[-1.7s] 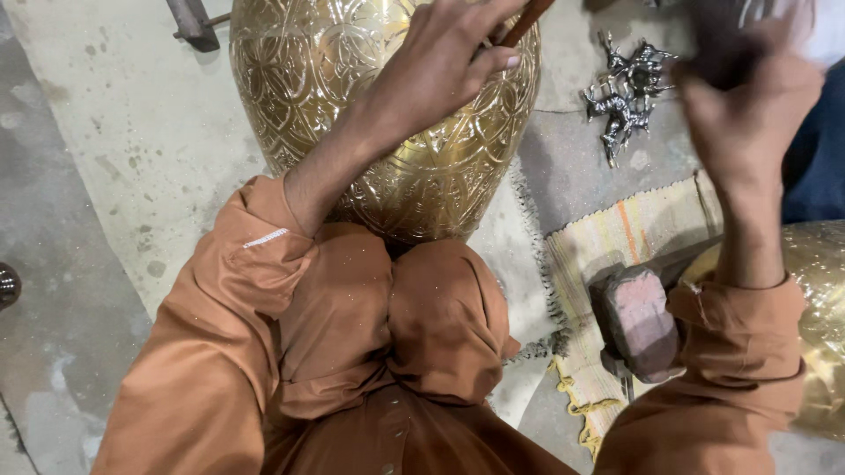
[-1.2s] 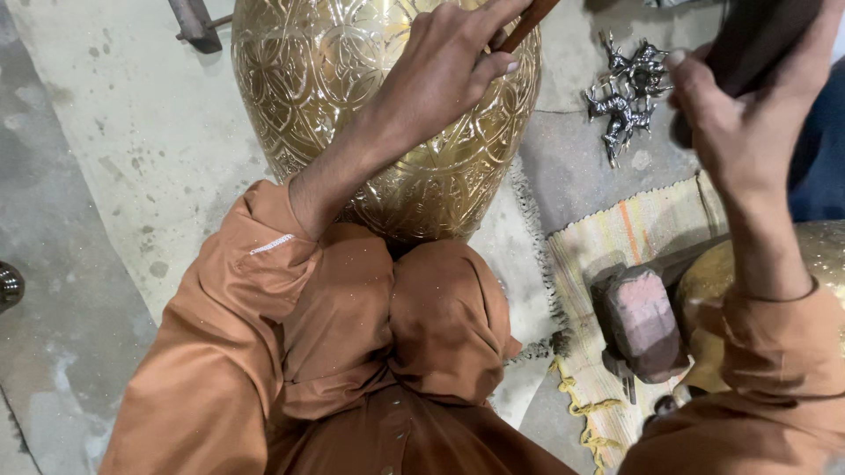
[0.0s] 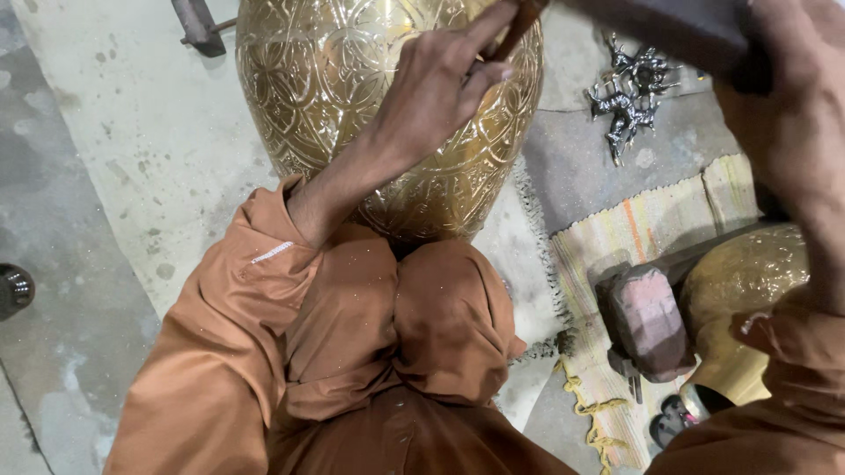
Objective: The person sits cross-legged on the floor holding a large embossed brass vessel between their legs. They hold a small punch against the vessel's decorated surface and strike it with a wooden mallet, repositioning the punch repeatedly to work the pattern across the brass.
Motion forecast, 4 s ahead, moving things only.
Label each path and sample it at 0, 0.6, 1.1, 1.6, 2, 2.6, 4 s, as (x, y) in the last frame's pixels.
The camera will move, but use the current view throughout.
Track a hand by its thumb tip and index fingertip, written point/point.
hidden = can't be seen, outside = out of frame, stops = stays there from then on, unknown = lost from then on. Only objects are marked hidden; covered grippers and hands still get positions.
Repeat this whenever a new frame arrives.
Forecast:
small reddish-brown punch: (515, 32) (512, 38) (446, 2) (461, 12) (467, 1) (474, 3) (491, 21)
dark wooden mallet stick: (667, 29) (657, 29) (698, 47) (566, 58) (588, 22) outside outside
left hand: (511, 64)/outside (511, 66)/(516, 0) (467, 29)/outside (467, 52)/outside (473, 39)/outside (471, 49)/outside (479, 63)/outside
right hand: (706, 78)/(738, 46) (696, 78)/(737, 36) (667, 107)/(707, 48) (602, 137)/(634, 86) (616, 88)/(640, 13) (661, 22)/outside (692, 62)/outside

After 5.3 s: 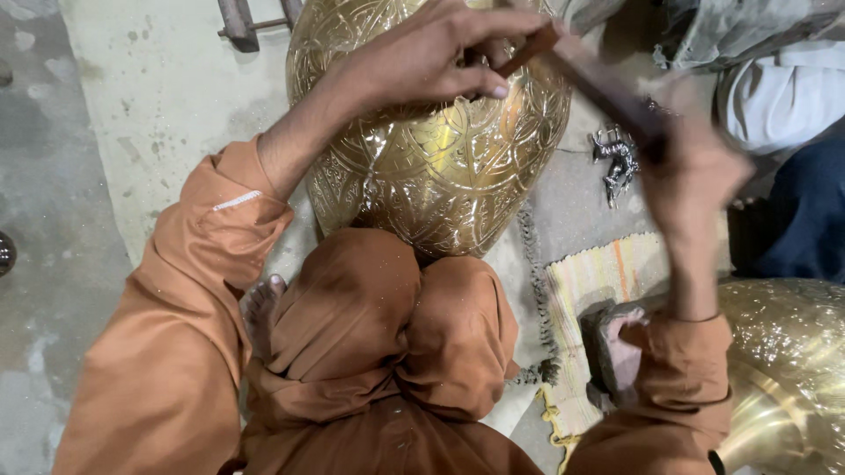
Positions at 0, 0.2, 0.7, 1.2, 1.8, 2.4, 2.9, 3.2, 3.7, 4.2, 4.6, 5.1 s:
small reddish-brown punch: (523, 54) (523, 50) (528, 52) (490, 63) (501, 75) (518, 94) (523, 128) (524, 138) (519, 151) (526, 135) (522, 157) (529, 140)
dark wooden mallet stick: (607, 92) (729, 72) (729, 67) (587, 93) (740, 65) (691, 88) (574, 145) (631, 146) (693, 198) (718, 242) (646, 182) (585, 164)
left hand: (505, 92)/(550, 18) (506, 94)/(543, 21) (512, 87)/(550, 21) (483, 97)/(510, 27) (486, 115)/(523, 44) (500, 129)/(555, 78) (493, 158)/(566, 125) (484, 159)/(551, 138) (475, 160)/(537, 157) (488, 158)/(555, 133) (481, 167)/(530, 161) (490, 163)/(547, 141)
right hand: (642, 144)/(681, 96) (669, 113)/(741, 50) (678, 118)/(730, 69) (617, 165)/(648, 111) (635, 112)/(709, 49) (621, 180)/(663, 144) (573, 213)/(621, 184) (591, 204)/(671, 188) (575, 222)/(656, 213) (595, 210)/(656, 200) (578, 219)/(641, 216) (562, 229)/(601, 204)

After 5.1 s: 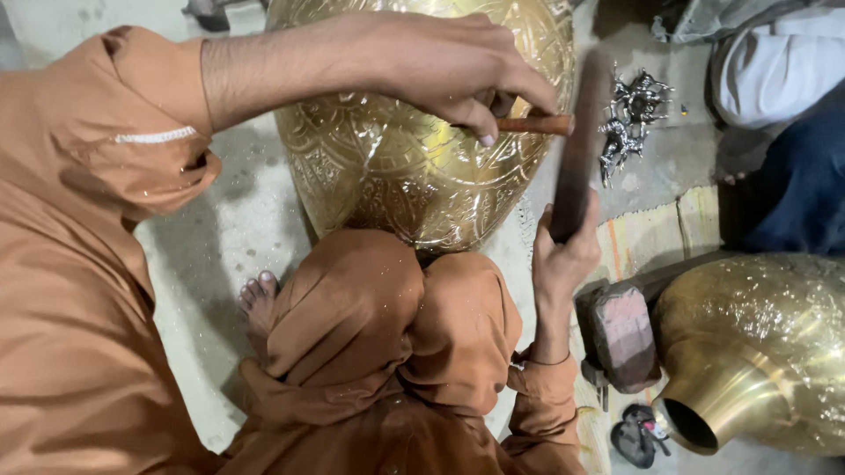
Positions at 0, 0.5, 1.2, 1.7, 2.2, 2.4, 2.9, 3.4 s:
small reddish-brown punch: (528, 125) (523, 138) (527, 139) (531, 132) (560, 117) (532, 48) (512, 74) (519, 74)
dark wooden mallet stick: (581, 145) (687, 230) (698, 198) (692, 215) (658, 168) (592, 149) (611, 85) (763, 99)
left hand: (488, 151)/(547, 125) (477, 158)/(526, 141) (484, 162)/(531, 145) (494, 158)/(547, 131) (518, 142)/(586, 115) (499, 108)/(558, 23) (484, 109)/(535, 47) (495, 111)/(549, 48)
right hand: (557, 212)/(598, 186) (577, 199)/(645, 195) (576, 201)/(646, 195) (591, 207)/(650, 206) (557, 217)/(589, 212) (551, 215)/(593, 196) (599, 173)/(655, 134) (645, 138)/(716, 68)

